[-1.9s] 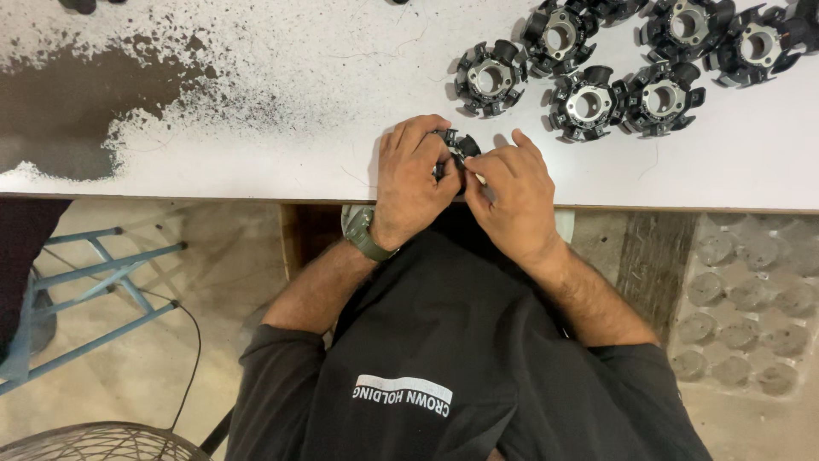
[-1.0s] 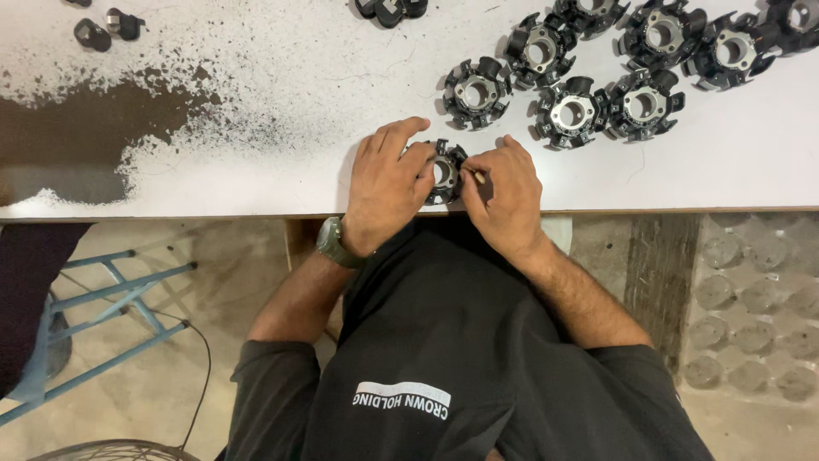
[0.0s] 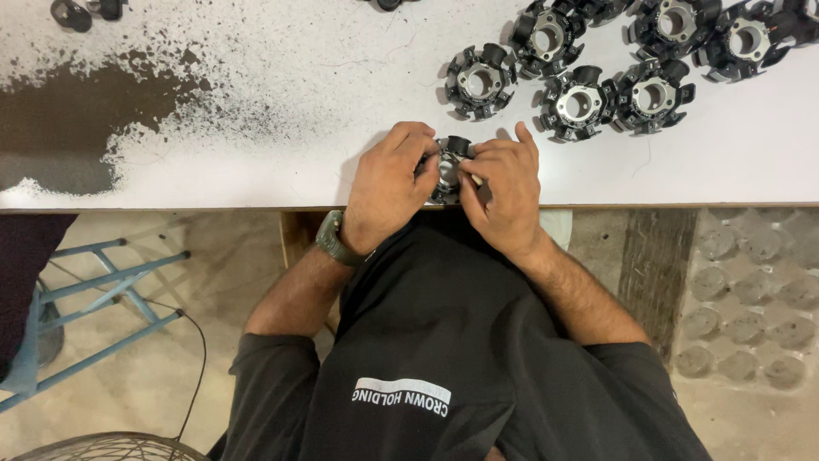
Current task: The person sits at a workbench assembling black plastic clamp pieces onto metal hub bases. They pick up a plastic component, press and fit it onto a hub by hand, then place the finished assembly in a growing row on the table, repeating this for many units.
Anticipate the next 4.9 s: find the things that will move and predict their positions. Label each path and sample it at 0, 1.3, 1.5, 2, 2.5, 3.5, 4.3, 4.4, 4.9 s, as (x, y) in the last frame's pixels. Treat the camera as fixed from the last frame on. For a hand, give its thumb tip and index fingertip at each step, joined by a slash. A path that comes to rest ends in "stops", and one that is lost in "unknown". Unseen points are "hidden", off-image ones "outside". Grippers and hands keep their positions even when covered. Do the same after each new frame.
black finned metal hub: (447, 170) (446, 171) (447, 171) (445, 171) (479, 145) (578, 39) outside stops
black finned metal hub: (479, 82) (479, 82) (479, 82) (479, 82) (479, 82) (559, 52) outside stops
black finned metal hub: (545, 38) (545, 38) (545, 38) (545, 38) (545, 38) (547, 63) outside stops
black finned metal hub: (577, 104) (577, 104) (577, 104) (577, 104) (577, 104) (749, 99) hidden hidden hidden
black finned metal hub: (651, 96) (651, 96) (651, 96) (651, 96) (651, 96) (721, 109) hidden hidden hidden
black finned metal hub: (673, 22) (673, 22) (673, 22) (673, 22) (673, 22) (673, 22) (673, 22) (673, 22) (698, 26)
black finned metal hub: (601, 6) (601, 6) (601, 6) (601, 6) (601, 6) (601, 6) (601, 6) (601, 6) (718, 3)
small blade with taped handle: (471, 177) (470, 178) (470, 178) (463, 177) (517, 161) stops
left hand: (433, 162)/(432, 150) (435, 162)/(431, 153) (433, 164)/(431, 150) (432, 167)/(428, 154) (485, 174)/(475, 100) (563, 91)/outside (728, 109)/outside (665, 66)/outside (679, 65)/outside
right hand: (465, 173)/(467, 165) (462, 174)/(465, 167) (462, 175)/(466, 168) (456, 172)/(459, 163) (558, 149)/(594, 124) (624, 125)/(673, 114) outside outside outside

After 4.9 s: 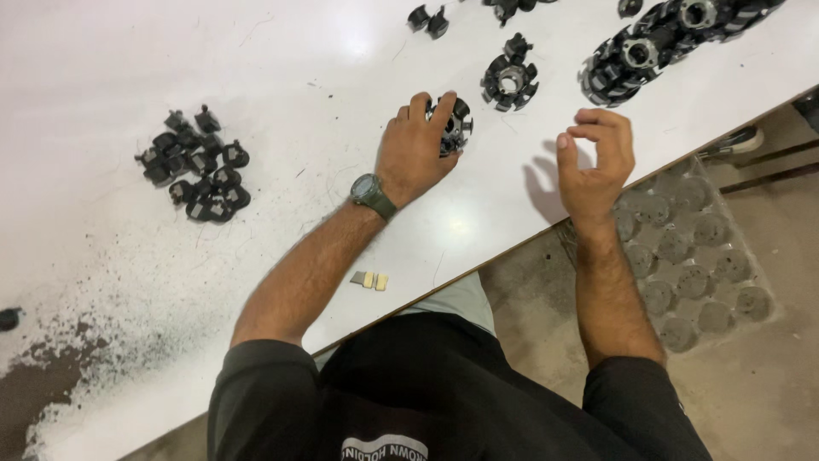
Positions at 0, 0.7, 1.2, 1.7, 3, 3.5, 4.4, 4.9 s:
black finned metal hub: (450, 131) (581, 26) hidden hidden hidden hidden hidden hidden
black finned metal hub: (444, 120) (599, 11) hidden hidden hidden hidden hidden hidden
small blade with taped handle: (370, 279) (370, 279) (391, 253) (289, 342) (411, 247) (343, 275) (377, 321) (377, 322)
small black plastic bobbin: hidden outside outside hidden (325, 289) (350, 285) (367, 289) (368, 289)
left hand: (459, 155)/(451, 91) (569, 94)/(555, 20) (169, 299)/(156, 283) unknown
right hand: (565, 134)/(575, 132) (550, 151)/(558, 147) (414, 248)/(414, 234) (316, 326)/(307, 316) (419, 256)/(415, 248) (354, 306)/(344, 282) (376, 314)/(373, 309) (374, 312)/(370, 310)

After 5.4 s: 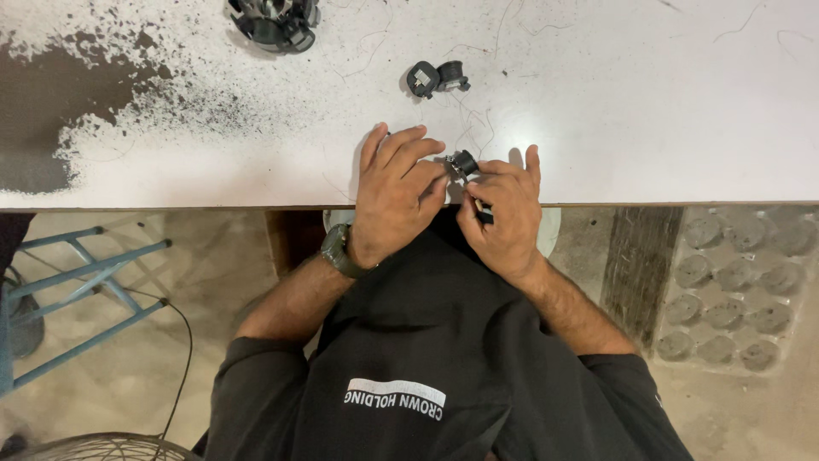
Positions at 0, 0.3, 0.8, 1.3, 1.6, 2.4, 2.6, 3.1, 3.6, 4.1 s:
small blade with taped handle: (480, 206) (481, 207) (479, 208) (474, 207) (471, 200) (486, 143) (478, 144) (481, 178) (472, 207) (540, 140)
small black plastic bobbin: (461, 165) (462, 164) (461, 164) (459, 162) (456, 160) (458, 163) (459, 169) (459, 168) (460, 172) (573, 86)
small black plastic bobbin: (422, 79) (422, 79) (422, 79) (422, 79) (422, 79) (422, 79) (422, 79) (422, 79) (422, 79) (433, 93)
left hand: (441, 181)/(441, 174) (442, 187)/(444, 179) (445, 176)/(443, 171) (441, 178)/(442, 175) (438, 176)/(440, 170) (431, 177)/(437, 167) (443, 176)/(444, 166) (439, 178)/(430, 174) (444, 182)/(436, 177) (441, 105)/(423, 72)
right hand: (468, 193)/(472, 189) (467, 194)/(472, 190) (468, 192)/(471, 190) (467, 191)/(466, 192) (467, 187)/(463, 184) (458, 181)/(471, 157) (454, 186)/(466, 161) (465, 193)/(470, 180) (463, 196)/(466, 193) (534, 164)/(529, 150)

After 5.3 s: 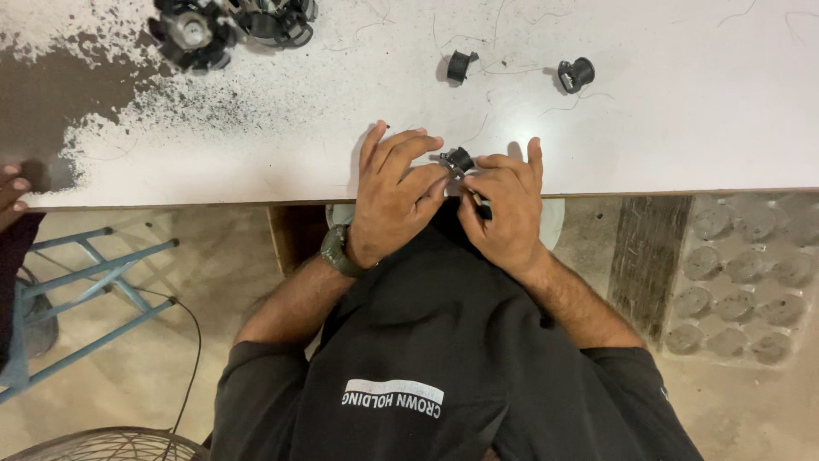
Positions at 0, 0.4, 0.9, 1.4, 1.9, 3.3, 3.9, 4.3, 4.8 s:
small blade with taped handle: (479, 204) (475, 204) (471, 212) (466, 198) (485, 140) (481, 183) (483, 200) (514, 150) (478, 139)
small black plastic bobbin: (457, 161) (457, 162) (452, 160) (453, 160) (459, 161) (461, 173) (469, 167) (560, 83) (560, 83)
small black plastic bobbin: (459, 67) (459, 67) (459, 67) (459, 67) (459, 67) (459, 67) (459, 67) (451, 96) (442, 157)
left hand: (439, 182)/(441, 175) (449, 182)/(448, 181) (438, 176)/(440, 173) (439, 177)/(443, 168) (432, 167)/(438, 151) (443, 179)/(432, 177) (451, 168)/(440, 160) (454, 111)/(454, 81) (436, 178)/(452, 155)
right hand: (466, 192)/(468, 184) (463, 193)/(465, 185) (462, 194)/(464, 195) (463, 185)/(456, 181) (460, 179)/(468, 152) (469, 193)/(473, 182) (477, 183)/(479, 177) (516, 173)/(505, 156) (455, 178)/(465, 152)

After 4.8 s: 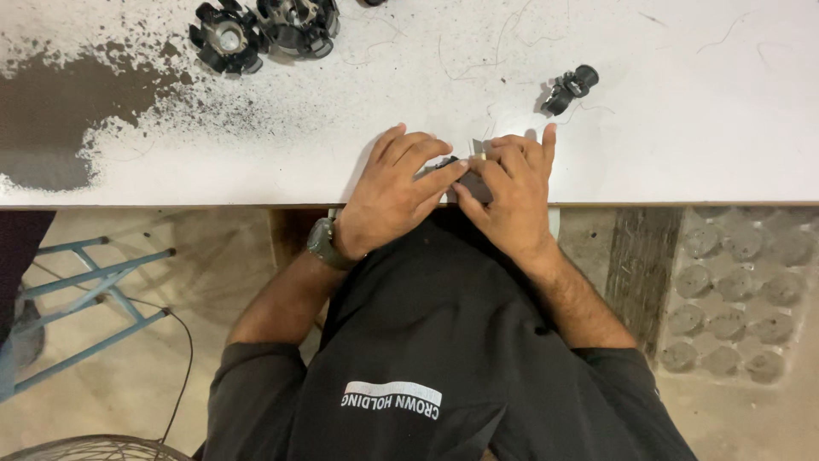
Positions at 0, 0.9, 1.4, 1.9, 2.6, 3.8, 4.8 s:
small blade with taped handle: (480, 151) (473, 210) (473, 211) (467, 211) (481, 156) (469, 212) (546, 79)
left hand: (440, 186)/(456, 164) (442, 187)/(439, 187) (439, 186)/(440, 184) (438, 188)/(442, 183) (435, 184)/(435, 174) (437, 188)/(430, 184) (340, 166)/(336, 161)
right hand: (457, 187)/(468, 163) (462, 199)/(465, 191) (464, 200)/(467, 194) (462, 195)/(457, 195) (453, 189)/(465, 166) (459, 202)/(460, 198) (557, 72)/(563, 64)

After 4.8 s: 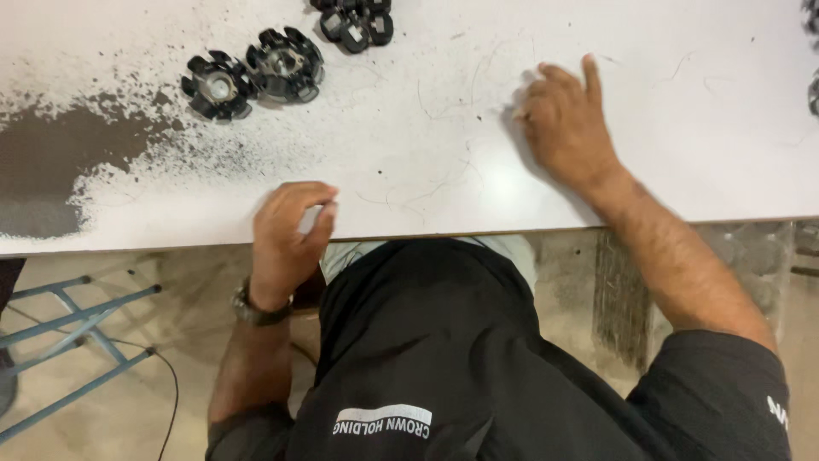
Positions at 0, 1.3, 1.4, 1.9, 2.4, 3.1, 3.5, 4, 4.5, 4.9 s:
small blade with taped handle: (518, 115) (510, 175) (507, 180) (491, 205) (467, 218) (467, 210) (464, 216) (465, 212) (470, 203) (459, 216)
black finned metal hub: (284, 64) (291, 150) (309, 157) (443, 200) (438, 200) (441, 197) (438, 198) (435, 201) (436, 203) (441, 208)
left hand: (330, 204)/(326, 199) (330, 169)/(315, 73) (346, 181)/(327, 82) (449, 223)/(454, 182) (435, 205)/(435, 193) (438, 201)/(433, 197) (438, 203)/(430, 200) (432, 199)/(425, 187) (424, 198)/(426, 186) (424, 194)/(425, 183)
right hand: (528, 109)/(532, 102) (509, 187)/(515, 181) (504, 194)/(517, 183) (488, 215)/(504, 198) (459, 214)/(464, 203) (458, 210)/(464, 199) (457, 214)/(461, 203) (460, 210)/(463, 200) (461, 199)/(466, 193) (450, 210)/(456, 204)

